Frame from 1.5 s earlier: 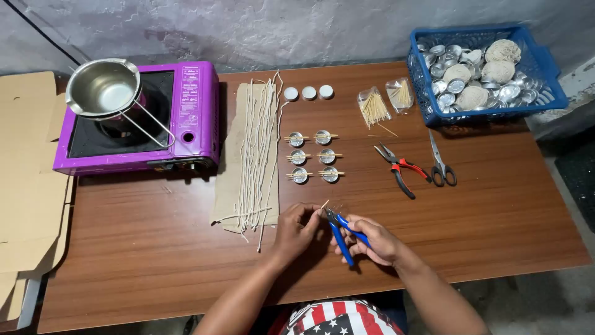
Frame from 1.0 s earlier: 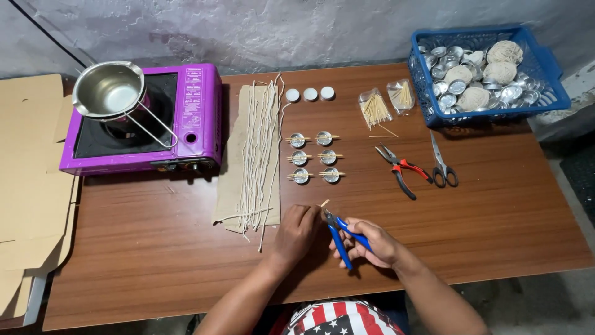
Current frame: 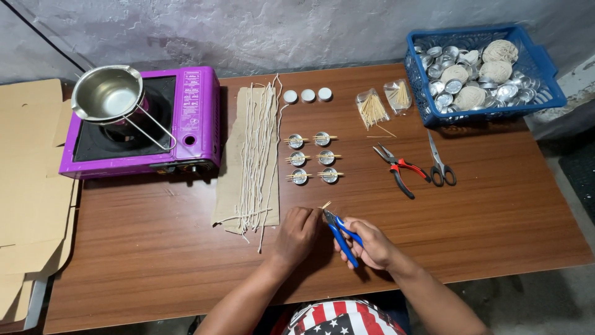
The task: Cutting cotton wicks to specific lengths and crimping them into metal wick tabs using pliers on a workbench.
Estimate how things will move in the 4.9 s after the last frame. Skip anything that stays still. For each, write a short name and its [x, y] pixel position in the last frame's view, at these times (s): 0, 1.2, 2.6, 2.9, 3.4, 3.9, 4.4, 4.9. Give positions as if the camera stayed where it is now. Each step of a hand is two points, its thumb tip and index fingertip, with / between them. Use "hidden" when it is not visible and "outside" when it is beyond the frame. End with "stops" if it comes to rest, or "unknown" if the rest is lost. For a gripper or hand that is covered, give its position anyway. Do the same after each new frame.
blue-handled wire cutters: [341, 234] [343, 235] [376, 204] stops
red and black needle-nose pliers: [398, 167] [398, 167] [398, 167] [398, 167] [398, 165] [399, 166] [412, 155] [373, 219]
wire-bound pair of toothpicks: [324, 207] [322, 205] [328, 222] [328, 221] [319, 207] [319, 208] [321, 210] [316, 207]
left hand: [320, 216]/[319, 213] [319, 213]/[318, 209] [326, 225]/[328, 225] [323, 225]/[326, 223] [316, 212]/[318, 211] stops
right hand: [345, 224]/[346, 235] [346, 226]/[338, 234] [331, 218]/[331, 223] [333, 216]/[334, 220] [404, 175]/[406, 175] [402, 178]/[405, 177] [412, 169]/[414, 164] [382, 238]/[364, 227]

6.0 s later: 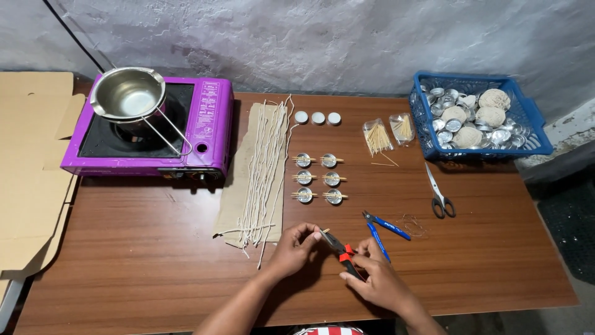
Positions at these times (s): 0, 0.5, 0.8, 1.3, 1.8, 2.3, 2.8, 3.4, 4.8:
red and black needle-nose pliers: [346, 254] [346, 252] [346, 254] [345, 251] [350, 261] [354, 270] [357, 270] [364, 272] [382, 273]
wire-bound pair of toothpicks: [324, 232] [322, 233] [324, 232] [322, 232] [325, 238] [329, 247] [328, 253] [329, 257] [332, 275]
left hand: [321, 235]/[322, 239] [320, 235]/[320, 238] [321, 235]/[322, 238] [318, 234]/[320, 236] [320, 238]/[322, 240] [324, 250]/[326, 253] [324, 255]/[327, 257] [325, 257]/[327, 260] [334, 284]/[331, 281]
right hand: [342, 276]/[354, 274] [342, 279]/[350, 269] [342, 278]/[358, 276] [342, 278]/[354, 271] [346, 291]/[360, 284] [351, 294]/[368, 292] [355, 296]/[362, 290] [358, 299]/[365, 288] [381, 303]/[389, 296]

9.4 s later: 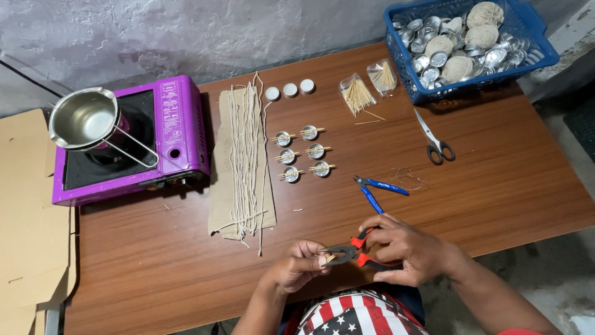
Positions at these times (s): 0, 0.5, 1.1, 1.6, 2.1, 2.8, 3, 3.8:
red and black needle-nose pliers: [361, 251] [362, 253] [357, 240] [348, 242] stops
wire-bound pair of toothpicks: [330, 259] [330, 258] [321, 232] [322, 226] stops
left hand: [328, 262]/[325, 264] [328, 263]/[328, 264] [318, 238]/[319, 238] [318, 233]/[317, 228] [317, 233]/[318, 232] stops
right hand: [372, 280]/[385, 267] [372, 280]/[386, 267] [367, 271]/[379, 261] [356, 270]/[370, 269] [354, 265]/[370, 267] [354, 265]/[375, 265] [356, 274]/[356, 264] [355, 269]/[382, 267]

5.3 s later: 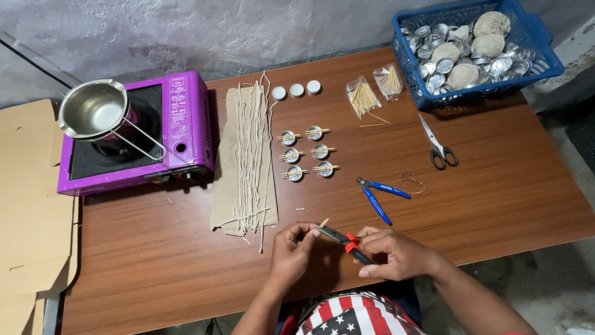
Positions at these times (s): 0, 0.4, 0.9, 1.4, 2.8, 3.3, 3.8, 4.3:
right hand: [358, 274]/[361, 268] [360, 267]/[384, 263] [359, 267]/[382, 263] [359, 279]/[358, 268] [356, 269]/[381, 263] [356, 269]/[381, 265] [356, 269]/[381, 264] [356, 273]/[380, 268]

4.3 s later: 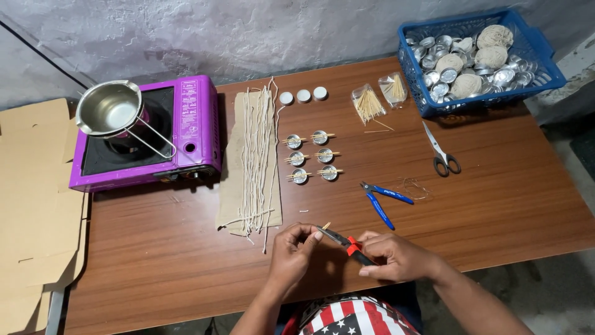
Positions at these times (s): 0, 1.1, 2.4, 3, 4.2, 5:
red and black needle-nose pliers: [352, 246] [360, 252] [361, 244] [396, 157] [411, 157] [409, 161]
wire-bound pair of toothpicks: [325, 227] [332, 251] [326, 240] [308, 215] [307, 207] [311, 204]
left hand: [321, 234]/[322, 235] [326, 259]/[328, 255] [323, 248]/[322, 246] [307, 225]/[306, 222] [302, 217]/[302, 212] [303, 215]/[303, 201]
right hand: [359, 275]/[382, 270] [368, 279]/[389, 268] [373, 273]/[386, 261] [391, 176]/[403, 174] [406, 176]/[418, 173] [327, 199]/[325, 196]

